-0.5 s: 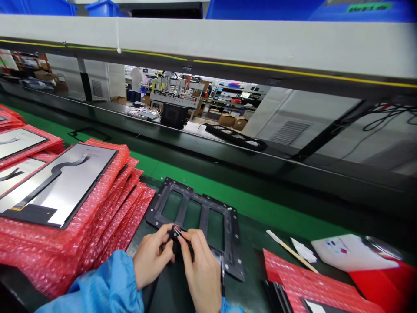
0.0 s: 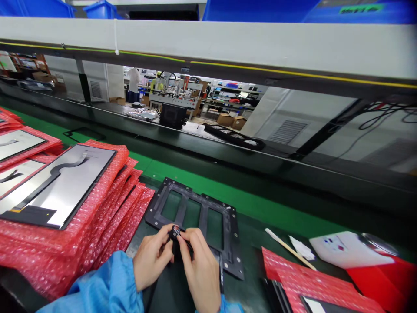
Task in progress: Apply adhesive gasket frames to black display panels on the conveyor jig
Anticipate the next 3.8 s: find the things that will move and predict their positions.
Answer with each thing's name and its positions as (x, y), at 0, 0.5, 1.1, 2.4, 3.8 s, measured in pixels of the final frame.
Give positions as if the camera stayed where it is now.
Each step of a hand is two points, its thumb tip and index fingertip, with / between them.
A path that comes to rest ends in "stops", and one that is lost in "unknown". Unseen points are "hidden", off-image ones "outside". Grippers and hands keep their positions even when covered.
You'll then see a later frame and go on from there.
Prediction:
thin black rectangular bezel frame: (184, 283) (184, 285) (186, 287) (184, 292) (182, 297)
left hand: (171, 243)/(177, 225) (170, 240)/(177, 226) (174, 242)/(180, 234) (170, 242)/(175, 243) (170, 242)/(176, 241)
right hand: (181, 238)/(179, 239) (183, 238)/(180, 242) (187, 234)/(186, 231) (183, 246)/(181, 251) (182, 243)/(181, 248)

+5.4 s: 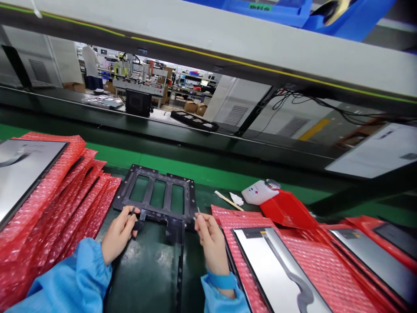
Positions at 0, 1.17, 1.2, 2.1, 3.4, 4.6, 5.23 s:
thin black rectangular bezel frame: (149, 272) (145, 275) (147, 272) hidden (156, 260) (158, 262) (158, 263)
metal tweezers: hidden (195, 232) (199, 231) hidden (142, 254) stops
left hand: (136, 215)/(139, 211) (123, 208)/(124, 198) (119, 209)/(118, 198) unknown

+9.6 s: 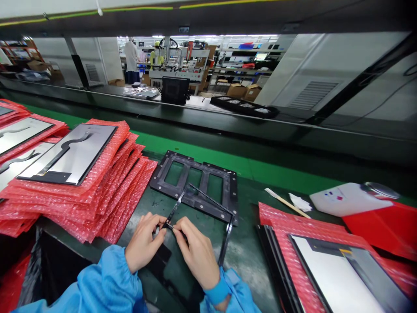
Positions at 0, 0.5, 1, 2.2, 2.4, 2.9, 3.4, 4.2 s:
metal tweezers: (176, 230) (175, 230) (176, 232) (176, 235) (177, 236) (181, 239) (185, 239) (245, 230)
left hand: (163, 230)/(168, 228) (164, 230)/(168, 228) (164, 230)/(168, 228) (165, 230)/(168, 221) (165, 231)/(168, 219) (166, 224)/(172, 227) (170, 218)/(173, 231) (171, 223)/(171, 233)
right hand: (176, 230)/(175, 235) (176, 230)/(174, 235) (177, 230)/(176, 235) (176, 230)/(177, 238) (175, 231)/(178, 240) (174, 234)/(179, 242) (185, 237)/(188, 246) (244, 227)/(242, 233)

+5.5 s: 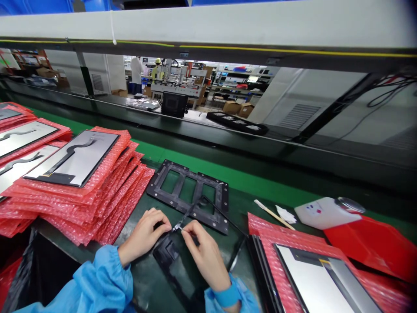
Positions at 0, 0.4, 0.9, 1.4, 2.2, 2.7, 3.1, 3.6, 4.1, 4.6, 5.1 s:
thin black rectangular bezel frame: (203, 252) (200, 252) (200, 253) (199, 255) (196, 251) stops
metal tweezers: (187, 234) (180, 237) (180, 238) (175, 246) (180, 240) (179, 239) (177, 241) (176, 247) (184, 243) (202, 238) (179, 242)
left hand: (171, 223)/(169, 229) (169, 221)/(166, 228) (169, 221)/(166, 228) (179, 224)/(178, 228) (178, 222)/(176, 231) (178, 222)/(175, 231) (179, 222)/(174, 232) (178, 222)/(176, 229) (177, 220)/(176, 227) (177, 222)/(175, 228) (176, 219)/(175, 221)
right hand: (184, 229)/(186, 236) (177, 235)/(179, 240) (176, 236)/(178, 243) (171, 241)/(174, 249) (175, 237)/(179, 243) (176, 238)/(177, 243) (174, 236)/(176, 244) (172, 242)/(177, 252) (186, 240)/(188, 249) (201, 240)/(202, 247) (176, 241)/(176, 243)

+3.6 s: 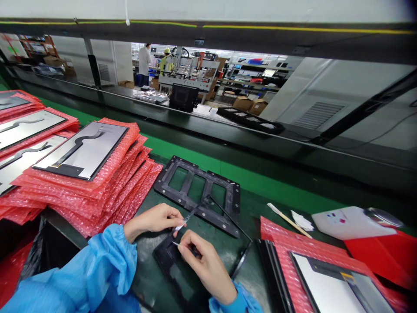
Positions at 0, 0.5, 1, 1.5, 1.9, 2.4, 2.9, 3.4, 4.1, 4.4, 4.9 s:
metal tweezers: (184, 248) (195, 245) (214, 241) (188, 243) (194, 243) (200, 240) (185, 248) (182, 249) stops
left hand: (188, 222)/(184, 229) (186, 220)/(184, 226) (187, 222)/(183, 228) (185, 219)/(183, 221) (186, 224)/(179, 225) (160, 191)/(160, 193) (184, 225)/(181, 226) stops
right hand: (181, 242)/(186, 253) (197, 243)/(199, 252) (214, 244)/(214, 250) (185, 242)/(185, 243) (189, 239)/(189, 239) (195, 236)/(195, 237) (182, 245)/(182, 250) (179, 248)/(178, 251) (179, 245)/(178, 252) stops

